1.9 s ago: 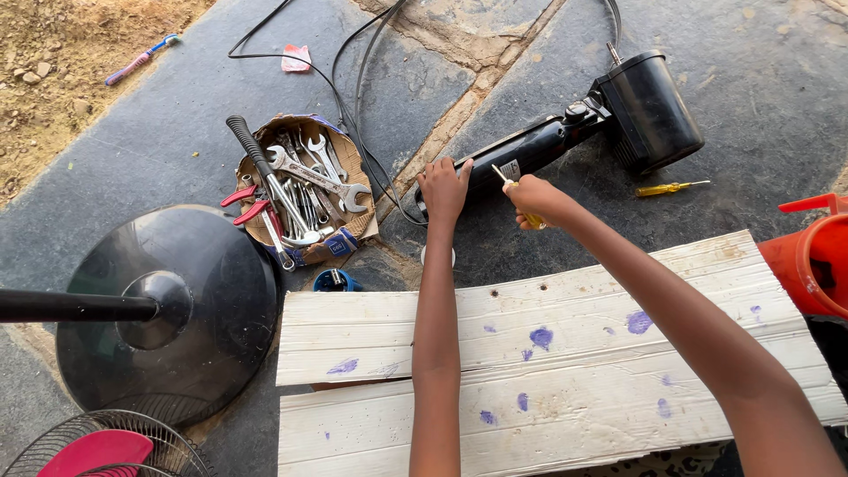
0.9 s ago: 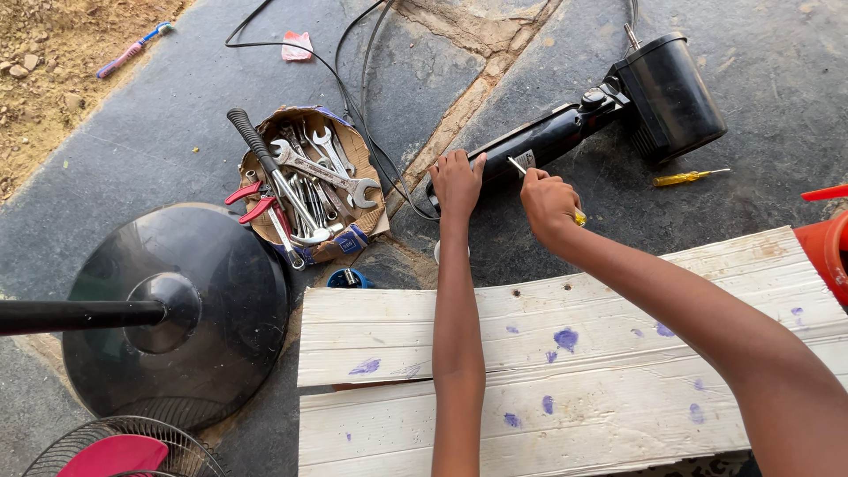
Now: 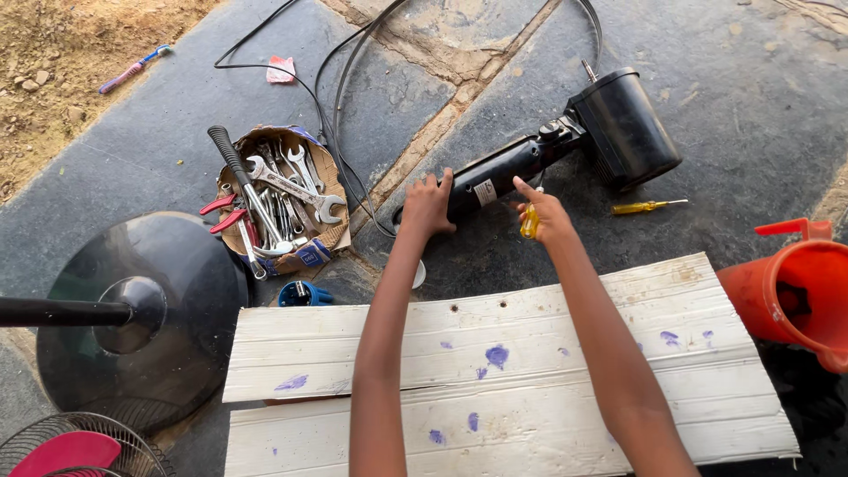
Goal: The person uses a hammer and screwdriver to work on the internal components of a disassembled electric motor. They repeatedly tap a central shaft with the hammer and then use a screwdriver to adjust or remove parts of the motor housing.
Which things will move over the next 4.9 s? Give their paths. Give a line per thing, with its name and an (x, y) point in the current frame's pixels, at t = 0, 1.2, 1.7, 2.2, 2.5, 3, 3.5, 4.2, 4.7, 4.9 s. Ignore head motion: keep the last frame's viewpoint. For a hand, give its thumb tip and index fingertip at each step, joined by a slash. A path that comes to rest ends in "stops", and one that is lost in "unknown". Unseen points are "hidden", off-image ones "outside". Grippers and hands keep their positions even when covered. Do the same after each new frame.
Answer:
black fan motor with neck housing: (541, 148) (535, 223) (531, 238) (539, 244) (520, 238) (505, 234) stops
large yellow-handled screwdriver: (533, 212) (590, 259) (583, 335) (618, 344) (598, 362) (552, 318) (543, 390) (534, 389) (545, 422) (538, 416)
left hand: (452, 227)/(447, 167) (533, 363)/(468, 304) (520, 366)/(466, 306) (513, 364)/(475, 295) (492, 346)/(452, 290) (480, 344)/(443, 297) (476, 337)/(440, 296) stops
right hand: (520, 181)/(524, 190) (567, 262)/(585, 262) (608, 373)/(587, 335) (653, 370)/(649, 341) (654, 384)/(651, 360) (590, 329)/(601, 312) (598, 408)/(580, 395) (581, 423)/(559, 389) (591, 458)/(555, 427) (585, 448)/(551, 420)

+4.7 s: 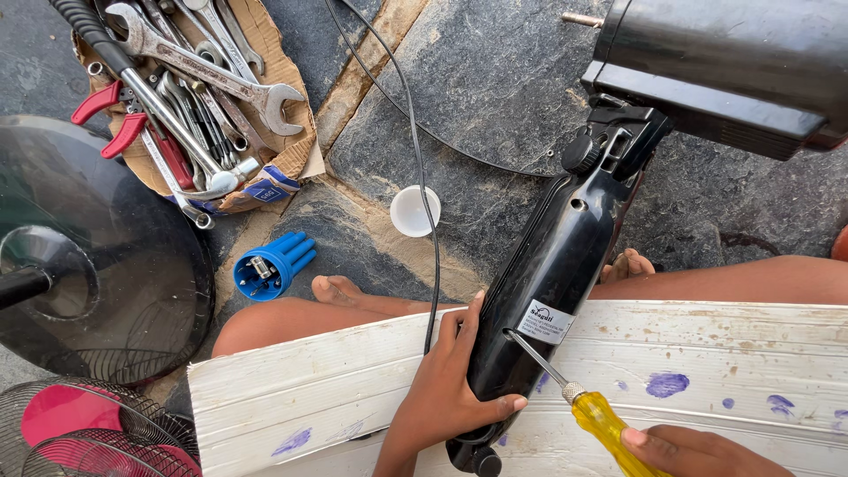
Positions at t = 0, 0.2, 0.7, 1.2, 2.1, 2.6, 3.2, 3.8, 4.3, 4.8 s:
large yellow-handled screwdriver: (595, 413) (588, 412) (580, 406) (581, 401) (573, 393) (574, 389) (572, 383) (579, 399) (585, 415) (586, 427)
right hand: (647, 472)/(607, 423) (643, 471)/(603, 420) (638, 471)/(602, 416) (630, 458)/(623, 411) (626, 449)/(615, 405) (609, 462)/(611, 421) (597, 450)/(635, 408) (627, 457)/(602, 400) outside/(631, 445) (663, 476)/(649, 445)

